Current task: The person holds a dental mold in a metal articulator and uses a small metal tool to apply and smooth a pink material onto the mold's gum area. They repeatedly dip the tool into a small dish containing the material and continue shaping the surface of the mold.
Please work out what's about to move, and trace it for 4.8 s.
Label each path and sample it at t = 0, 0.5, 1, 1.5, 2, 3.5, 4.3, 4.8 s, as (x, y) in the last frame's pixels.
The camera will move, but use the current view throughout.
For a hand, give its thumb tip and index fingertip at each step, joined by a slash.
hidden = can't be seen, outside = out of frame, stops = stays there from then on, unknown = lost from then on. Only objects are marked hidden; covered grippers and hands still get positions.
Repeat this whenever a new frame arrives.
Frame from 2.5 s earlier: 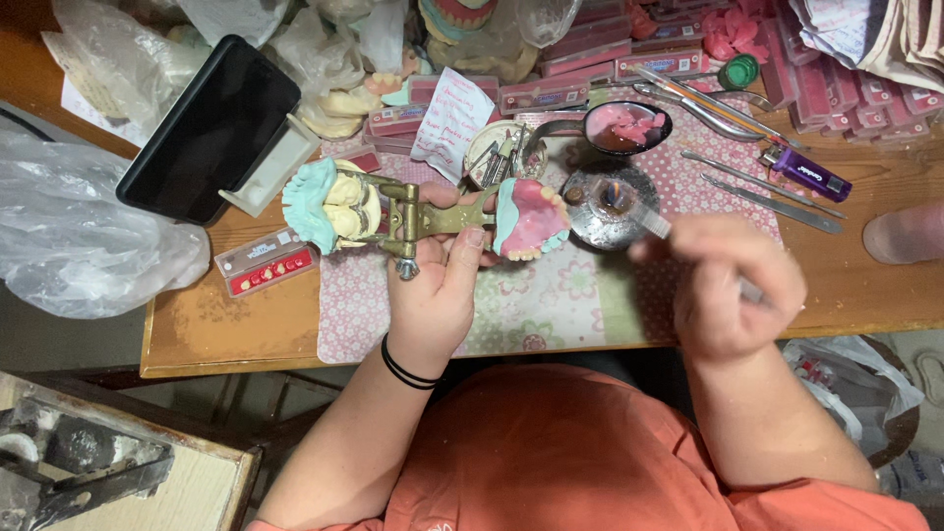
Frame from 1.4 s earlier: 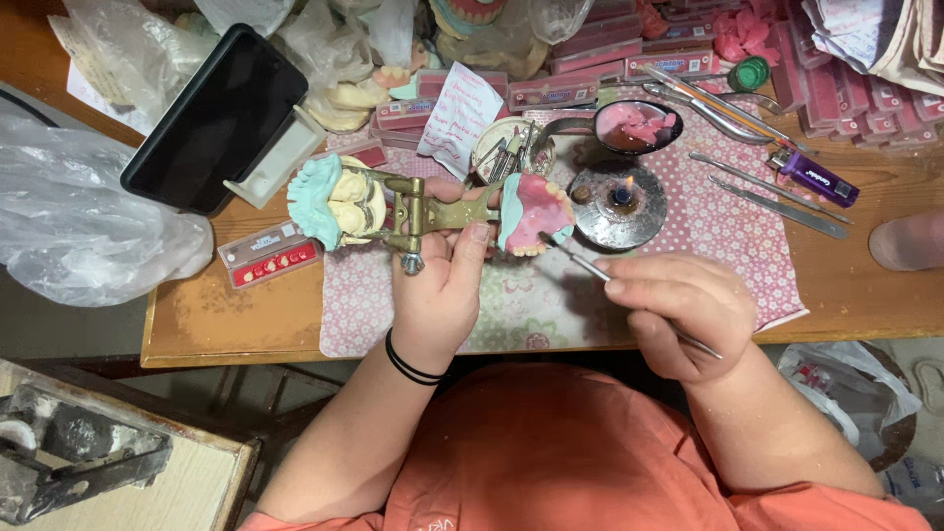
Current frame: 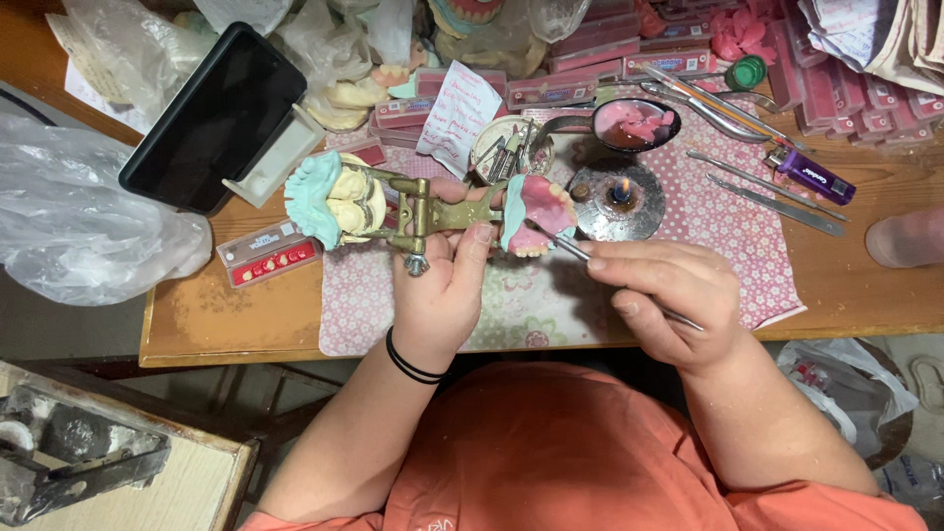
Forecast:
brass articulator with dental molds: (431, 211) (432, 211) (433, 211) (430, 208) (483, 132) (481, 150) stops
metal wax spatula: (614, 276) (618, 283) (627, 283) (712, 233) (740, 182) (641, 266) (627, 278) (702, 221)
left hand: (487, 229)/(473, 195) (495, 223)/(478, 202) (495, 220)/(477, 202) (475, 233)/(496, 191) (504, 198)/(538, 184) (498, 209)/(540, 208) (518, 191)/(527, 210) (493, 202)/(540, 158)
right hand: (622, 305)/(589, 275) (628, 316)/(592, 282) (634, 314)/(601, 280) (733, 252)/(701, 230) (752, 186)/(730, 175) (671, 279)/(637, 273) (645, 305)/(609, 288) (740, 222)/(700, 225)

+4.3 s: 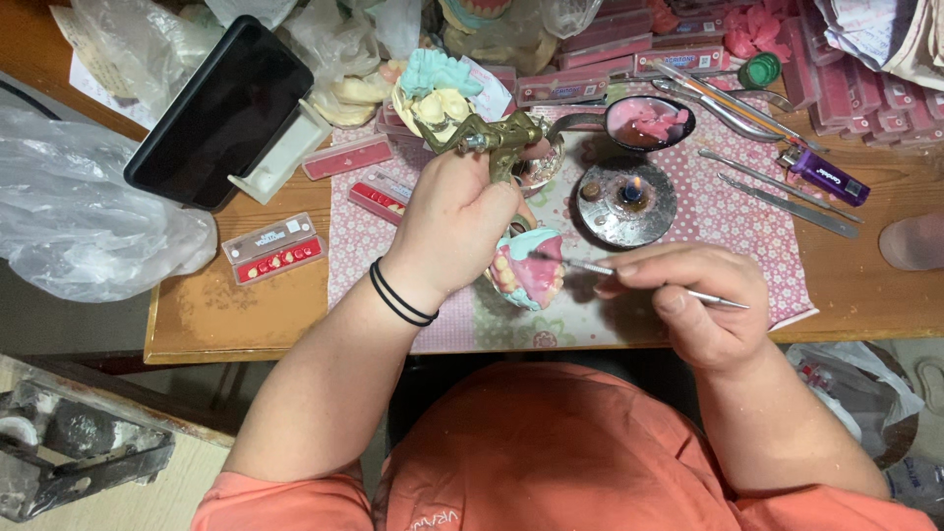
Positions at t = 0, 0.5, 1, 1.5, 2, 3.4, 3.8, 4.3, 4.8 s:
metal wax spatula: (639, 279) (715, 222) (759, 180) (642, 271) (633, 281) (737, 207) stops
left hand: (530, 190)/(538, 209) (503, 200)/(551, 156) (493, 197)/(537, 208) (511, 199)/(537, 221) (515, 200)/(542, 223) (502, 171)/(535, 195) (503, 167)/(528, 135) (506, 167)/(532, 139) (510, 168)/(535, 140)
right hand: (658, 307)/(620, 288) (756, 223)/(713, 226) (779, 173)/(741, 174) (676, 297)/(631, 277) (657, 303)/(615, 285) (758, 191)/(725, 204) (762, 195)/(728, 207) (764, 195)/(729, 207) (757, 199)/(728, 206)

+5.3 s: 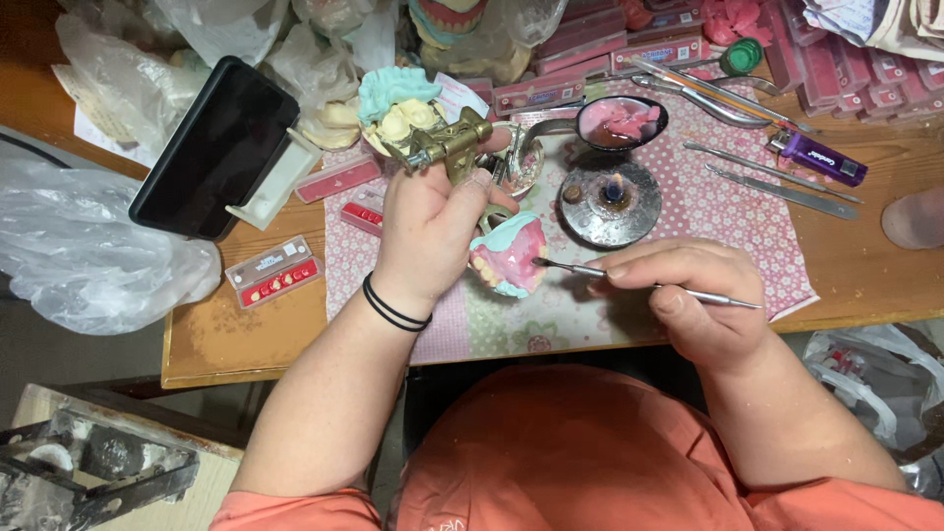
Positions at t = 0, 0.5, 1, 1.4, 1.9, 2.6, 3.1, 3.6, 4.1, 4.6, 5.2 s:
brass articulator with dental molds: (457, 153) (457, 156) (458, 157) (462, 159) (453, 156) (448, 160) (452, 162) (432, 162) (421, 231) stops
metal wax spatula: (649, 283) (645, 294) (641, 286) (640, 291) (650, 295) (725, 203) (732, 196) (734, 194) (721, 195) (720, 196) (683, 241)
left hand: (481, 183)/(508, 152) (479, 184)/(515, 198) (485, 181)/(518, 183) (486, 182)/(519, 183) (480, 177)/(517, 191) (495, 183)/(487, 141) (510, 188)/(507, 158) (485, 179)/(487, 149) (449, 243)/(464, 222) (455, 248)/(458, 231) (454, 251)/(459, 229)
right hand: (659, 303)/(620, 286) (660, 316)/(614, 297) (655, 313)/(609, 289) (657, 315)/(611, 300) (673, 322)/(629, 304) (753, 196)/(701, 198) (759, 180)/(703, 189) (759, 178)/(704, 189) (754, 183)/(705, 191) (755, 181)/(706, 190) (721, 228)/(670, 235)

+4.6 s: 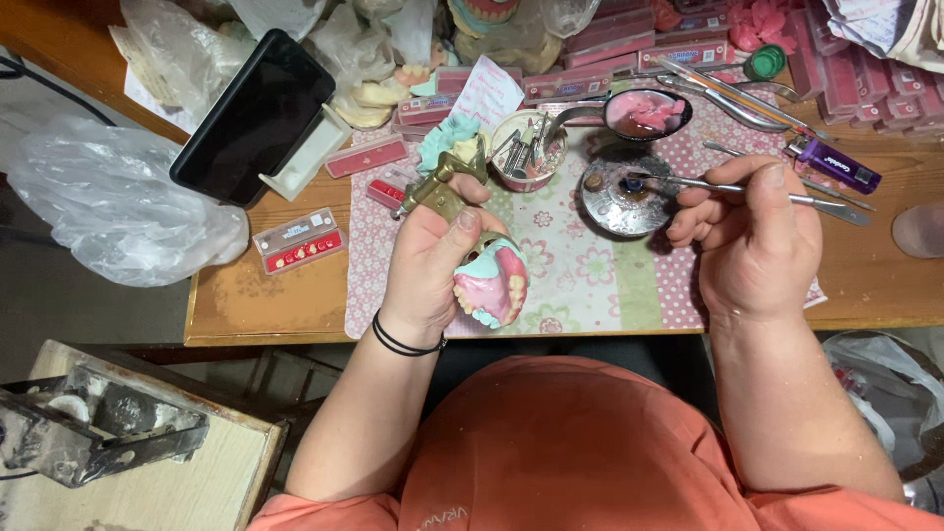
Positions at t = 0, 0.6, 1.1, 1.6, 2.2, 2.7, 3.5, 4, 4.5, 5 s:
metal wax spatula: (735, 189) (697, 227) (620, 254) (623, 259) (617, 258) (590, 243) (577, 241) (575, 241) (573, 248) (570, 248)
right hand: (769, 174)/(721, 183) (734, 215)/(684, 222) (640, 243)/(610, 255) (642, 250)/(616, 265) (645, 242)/(616, 260) (625, 234)/(594, 243) (619, 229)/(590, 239) (609, 227)/(584, 238) stops

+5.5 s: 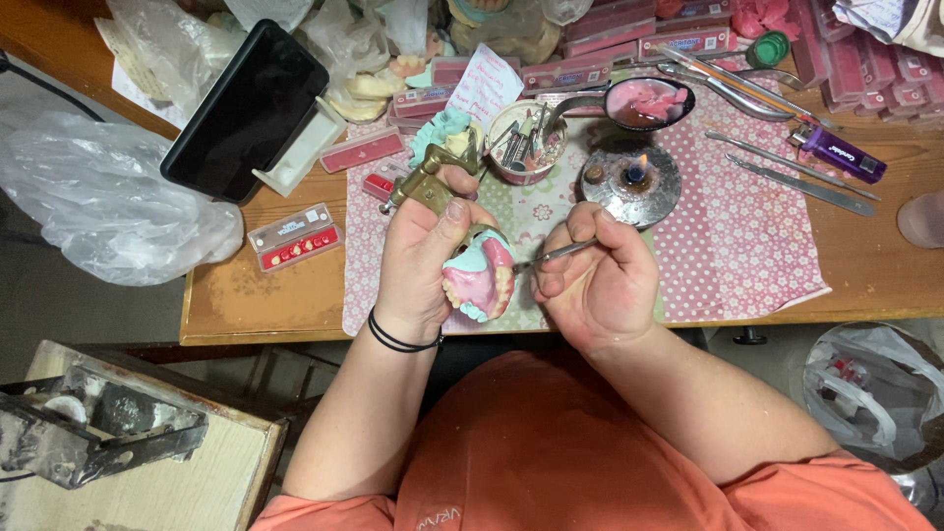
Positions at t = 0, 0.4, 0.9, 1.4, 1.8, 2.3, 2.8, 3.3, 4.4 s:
brass articulator with dental molds: (435, 199) (435, 199) (438, 202) (428, 202) (446, 206) (450, 203) (454, 203) (452, 205) (456, 248)
metal wax spatula: (575, 248) (582, 246) (767, 129) (759, 135) (657, 234) (644, 237) (643, 253) (655, 243) (591, 251)
left hand: (467, 206)/(472, 190) (466, 207)/(471, 188) (453, 208)/(450, 185) (456, 205)/(468, 191) (472, 213)/(480, 183) (481, 207)/(489, 183) (482, 207)/(491, 184) (483, 210)/(491, 186) (476, 270)/(474, 188)
right hand: (606, 225)/(584, 239) (624, 224)/(595, 243) (826, 117)/(784, 127) (807, 121)/(766, 132) (696, 232)/(656, 235) (678, 235)/(636, 242) (675, 268)/(628, 262) (701, 255)/(647, 250) (528, 357)/(586, 291)

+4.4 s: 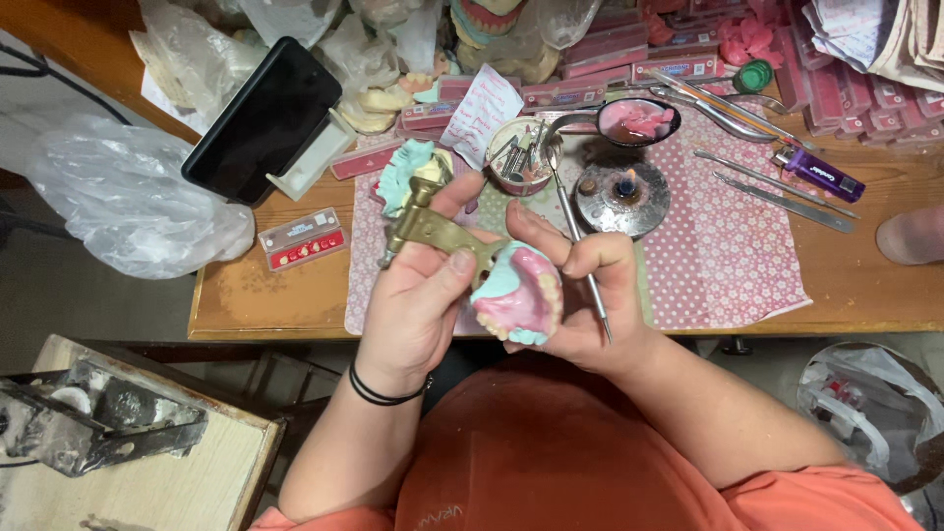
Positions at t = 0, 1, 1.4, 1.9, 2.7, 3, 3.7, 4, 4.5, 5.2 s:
brass articulator with dental molds: (454, 242) (450, 243) (493, 236) (490, 241) (486, 250) (487, 244) (488, 241) (497, 240) (506, 209) (509, 209)
metal wax spatula: (580, 248) (620, 258) (610, 218) (613, 225) (611, 232) (602, 226) (612, 225) (624, 231) (742, 159) (745, 163)
left hand: (472, 262)/(473, 188) (320, 234)/(349, 154) (471, 273)/(464, 184) (468, 290)/(463, 219) (494, 339)/(460, 213) (535, 310)/(450, 209) (536, 290)/(462, 231) (528, 284)/(478, 253) (519, 253)/(487, 225) (516, 250)/(491, 225)
right hand: (519, 347)/(575, 285) (540, 340)/(605, 272) (516, 305)/(591, 262) (519, 313)/(590, 272) (521, 329)/(596, 276) (518, 312)/(592, 258) (514, 311)/(584, 278) (564, 315)/(593, 265) (755, 166)/(743, 153) (760, 163)/(732, 156)

